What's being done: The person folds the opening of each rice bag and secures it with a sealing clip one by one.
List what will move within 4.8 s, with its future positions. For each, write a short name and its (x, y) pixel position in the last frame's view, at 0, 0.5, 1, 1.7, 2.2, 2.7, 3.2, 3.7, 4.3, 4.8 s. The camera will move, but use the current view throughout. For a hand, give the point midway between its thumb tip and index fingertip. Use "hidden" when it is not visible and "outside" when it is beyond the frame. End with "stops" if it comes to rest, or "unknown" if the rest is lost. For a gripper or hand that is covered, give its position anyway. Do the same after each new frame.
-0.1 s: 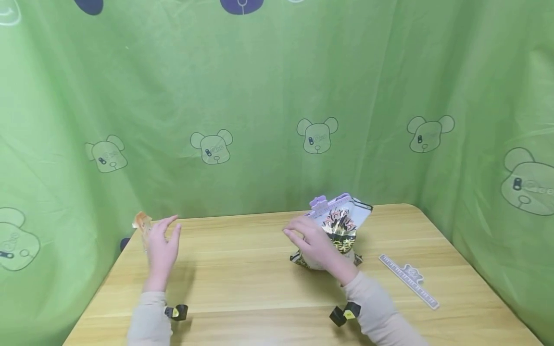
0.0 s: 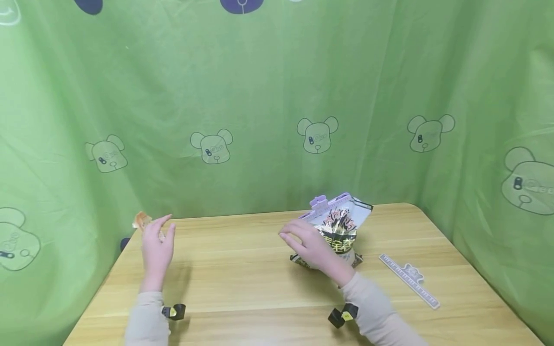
small orange and white rice bag: (143, 224) (143, 224) (143, 224) (148, 244) (153, 240) (153, 238) (155, 239) (155, 241) (154, 243) (158, 244)
left hand: (188, 218) (162, 221) (154, 223) (150, 224) (148, 224) (148, 225) (147, 228) (148, 229) (151, 230) (159, 228)
right hand: (294, 233) (283, 248) (278, 256) (273, 259) (261, 257) (238, 254) (219, 248) (203, 250) (190, 254) (198, 251)

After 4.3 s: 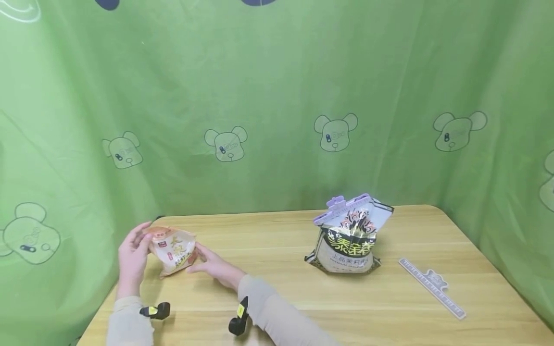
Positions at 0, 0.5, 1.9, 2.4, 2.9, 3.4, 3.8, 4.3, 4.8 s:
small orange and white rice bag: (174, 249) (178, 250) (206, 245) (217, 245) (225, 246) (234, 247) (243, 247) (254, 247) (267, 247)
left hand: (166, 227) (174, 226) (202, 222) (213, 221) (222, 222) (232, 224) (241, 223) (254, 222) (266, 222)
right hand: (203, 253) (212, 249) (242, 244) (252, 245) (260, 246) (271, 249) (280, 252) (292, 253) (304, 256)

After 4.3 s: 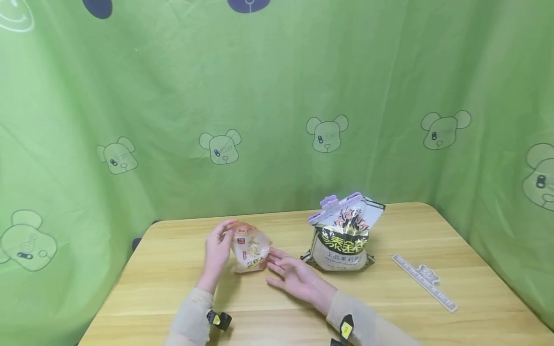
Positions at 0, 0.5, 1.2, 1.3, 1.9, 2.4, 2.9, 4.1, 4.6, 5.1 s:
small orange and white rice bag: (250, 248) (262, 248) (270, 247) stops
left hand: (249, 223) (261, 223) (269, 221) (268, 220) (263, 212) (274, 206) (286, 213) (284, 222) stops
right hand: (288, 253) (299, 255) (309, 256) (310, 255) (308, 247) (301, 226) (292, 222) (290, 231) stops

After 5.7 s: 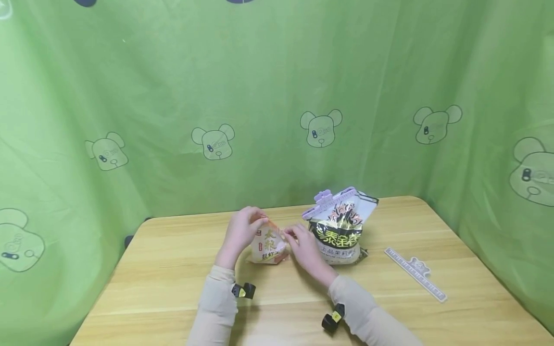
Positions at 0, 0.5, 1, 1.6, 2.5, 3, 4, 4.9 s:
right hand: (297, 232) (299, 233) (301, 234) (331, 234) (406, 231) (418, 232) (423, 261) (418, 255)

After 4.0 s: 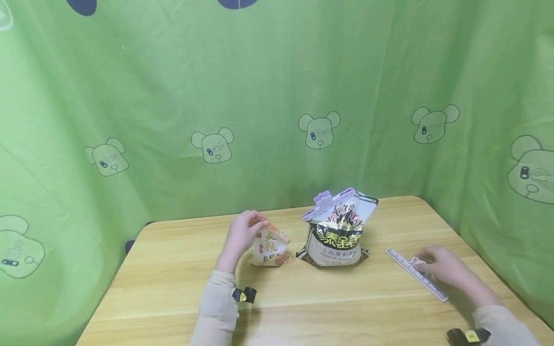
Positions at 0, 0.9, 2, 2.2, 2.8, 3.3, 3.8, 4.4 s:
long white sealing clip: (417, 272) (417, 270) (412, 251) (413, 247) (405, 237) (383, 232) (362, 231) (331, 230)
right hand: (424, 261) (419, 255) (424, 239) (424, 237) (423, 231) (406, 224) (388, 222) (360, 221)

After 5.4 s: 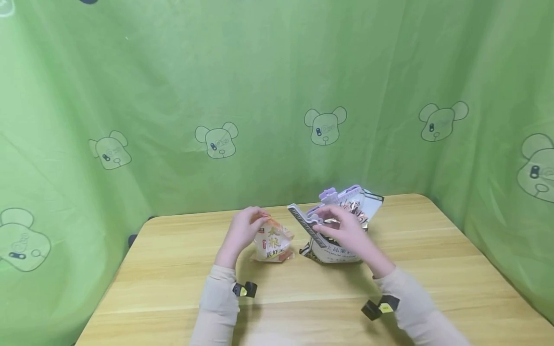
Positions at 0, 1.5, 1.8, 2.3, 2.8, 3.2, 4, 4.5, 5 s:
long white sealing clip: (309, 224) (290, 232) (288, 233) (284, 233) (284, 234) (284, 234) (280, 233) stops
left hand: (282, 216) (276, 216) (274, 218) (275, 218) (275, 219) (274, 219) (272, 218) (271, 220) (264, 216)
right hand: (327, 220) (309, 231) (308, 232) (305, 232) (304, 232) (303, 232) (299, 230) stops

